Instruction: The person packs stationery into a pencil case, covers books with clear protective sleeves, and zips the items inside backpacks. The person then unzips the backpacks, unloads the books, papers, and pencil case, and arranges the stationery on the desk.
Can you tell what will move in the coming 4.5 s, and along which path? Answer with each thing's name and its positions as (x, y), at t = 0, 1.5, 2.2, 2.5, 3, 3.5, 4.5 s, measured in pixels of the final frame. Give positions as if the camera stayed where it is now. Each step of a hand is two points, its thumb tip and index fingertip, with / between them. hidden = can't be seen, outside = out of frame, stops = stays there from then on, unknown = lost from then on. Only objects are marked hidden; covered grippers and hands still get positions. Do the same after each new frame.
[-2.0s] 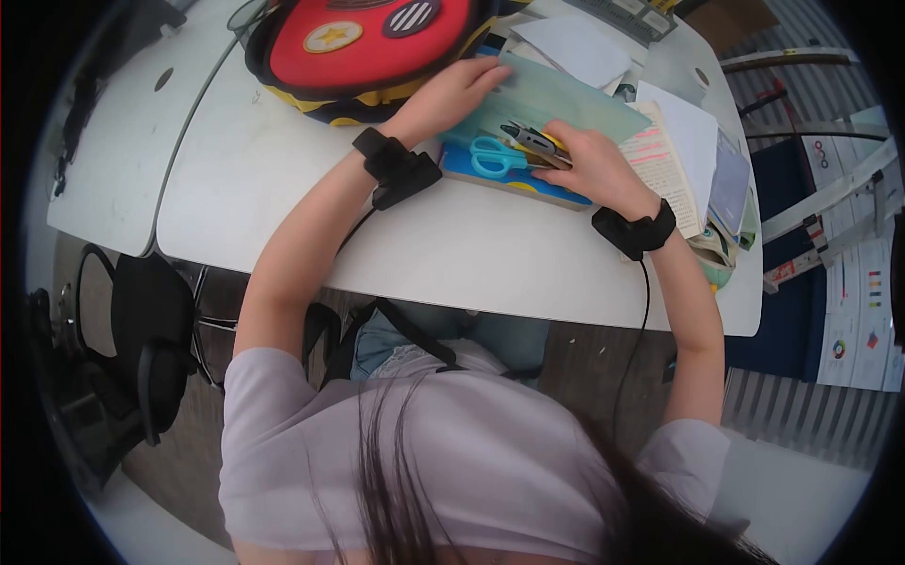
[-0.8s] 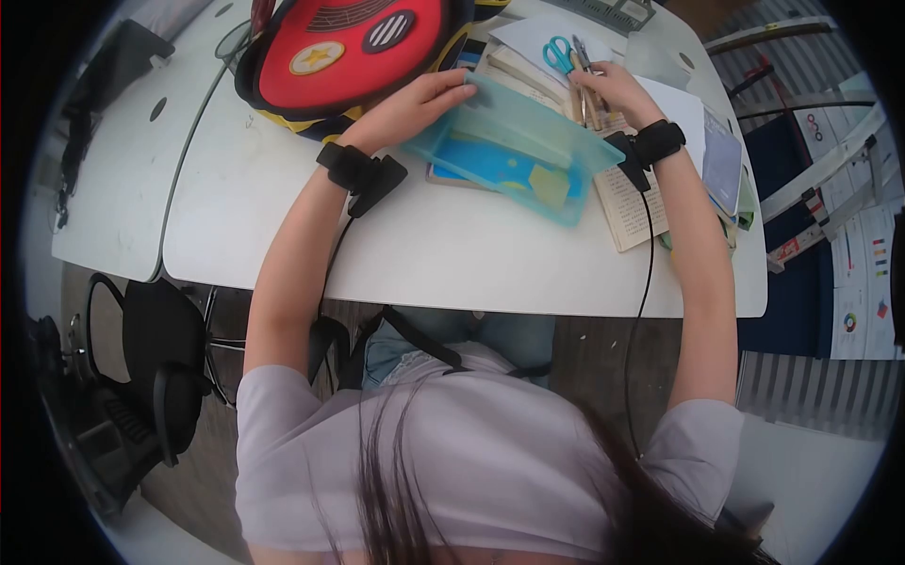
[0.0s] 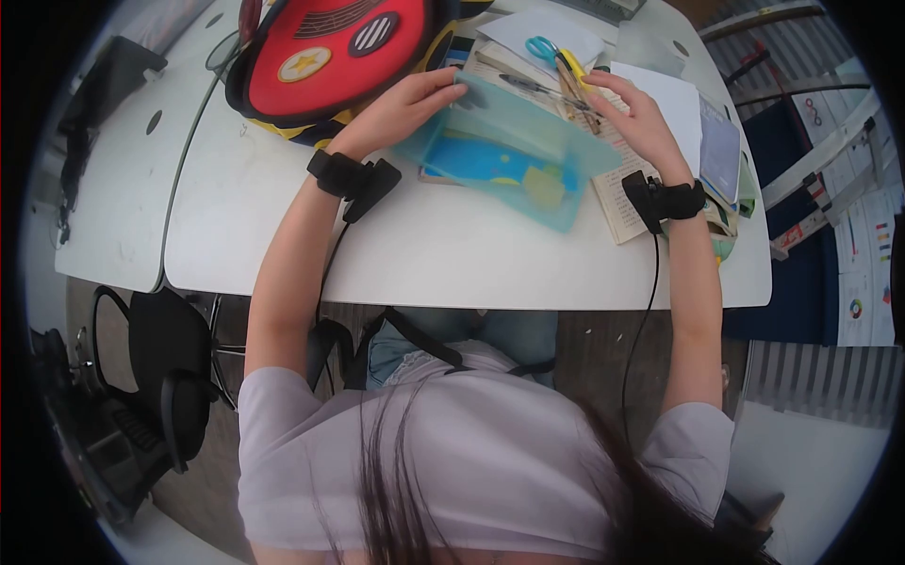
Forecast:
translucent teal pencil case: (509, 148) (554, 101) (601, 42) (543, 17) stops
black mesh pen cup: (223, 56) (223, 56) (223, 56) (223, 56) (223, 56) (227, 62) (207, 135)
red-handled scissors: (250, 20) (250, 20) (250, 20) (250, 20) (250, 20) (244, 25) (230, 97)
left hand: (462, 91)/(465, 93) (524, 138)/(552, 97) (485, 169)/(507, 140) (483, 170)/(507, 143) (375, 43)/(392, 18) (233, 59)/(225, 48) (220, 132)/(194, 139)
right hand: (590, 97)/(587, 78) (571, 106)/(543, 97) (619, 49)/(613, 44) (600, 56)/(597, 53) (597, 62)/(602, 50) (421, 43)/(412, 20) (325, 87)/(314, 26)

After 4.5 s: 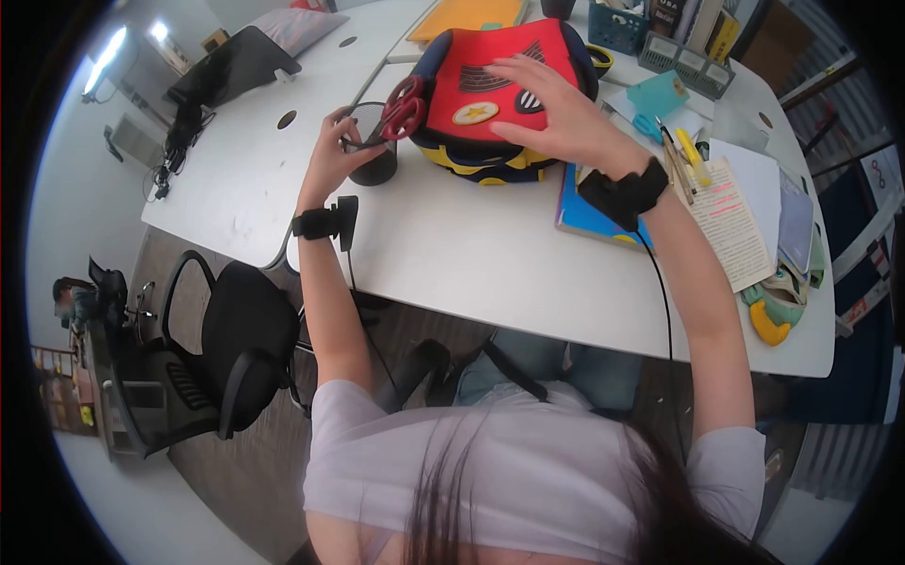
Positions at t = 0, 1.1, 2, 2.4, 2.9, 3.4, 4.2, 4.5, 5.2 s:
black mesh pen cup: (369, 144) (385, 173) (370, 176) (350, 110) (381, 95) stops
red-handled scissors: (396, 117) (470, 216) (518, 205) (538, 200) (519, 207) (498, 214) (493, 215) (486, 218) (476, 197)
pair of black markers: hidden (455, 183) (433, 184) (433, 184) (441, 183) (457, 183) (455, 186) (425, 182) (377, 164)
dark red pencil: hidden (453, 222) (440, 211) (454, 216) (454, 216) (454, 216) (454, 216) (454, 216) (433, 211)
green pencil: hidden hidden hidden (420, 197) (420, 197) (430, 199) (423, 179) (420, 171) (420, 171)
left hand: (380, 145)/(353, 144) (413, 204)/(418, 200) (384, 196)/(402, 141) (354, 98)/(322, 88) (391, 94)/(362, 77) (429, 215)/(435, 195) (428, 186)/(438, 169) (405, 196)/(402, 178) (376, 169)/(391, 184)
right hand: (501, 133)/(494, 78) (487, 247)/(483, 205) (477, 204)/(456, 189) (479, 205)/(457, 189) (490, 213)/(475, 199) (532, 248)/(513, 219) (521, 248)/(502, 222) (517, 250)/(496, 225) (503, 235)/(490, 206)

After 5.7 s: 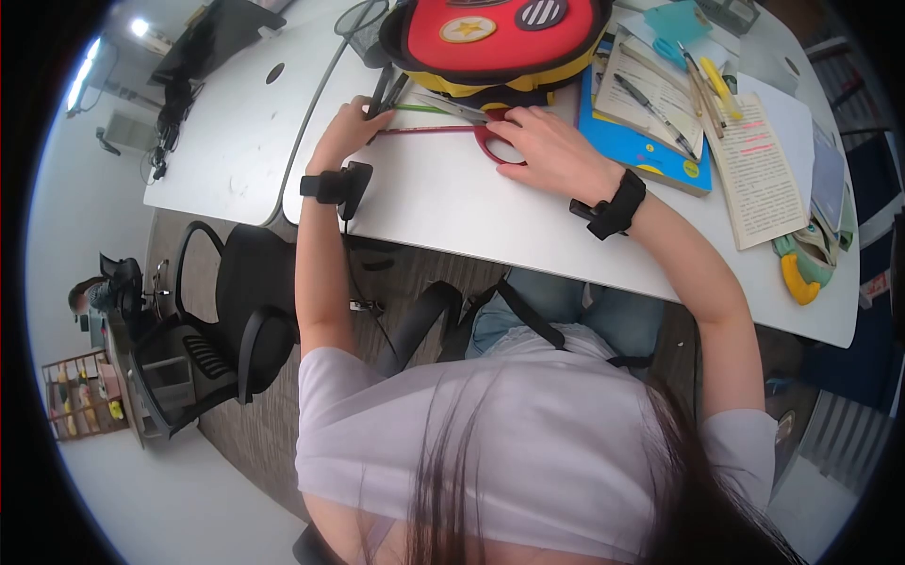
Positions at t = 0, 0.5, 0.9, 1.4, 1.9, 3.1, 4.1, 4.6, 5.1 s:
red-handled scissors: (484, 121) (474, 123) (420, 114) (430, 117) stops
pair of black markers: (382, 96) (389, 95) (370, 85) (371, 85) (358, 100) stops
dark red pencil: (428, 129) (411, 109) stops
left hand: (391, 111)/(369, 109) (393, 137)/(389, 115) (368, 123)/(368, 111) (391, 118)/(388, 89) (637, 148)/(651, 123) (630, 123)/(632, 108) (634, 114)/(625, 111) stops
right hand: (508, 165)/(499, 130) (494, 163)/(486, 124) (441, 155)/(444, 132) (501, 144)/(499, 128) (695, 142)/(700, 115) (696, 152)/(693, 142) (705, 142)/(705, 146) stops

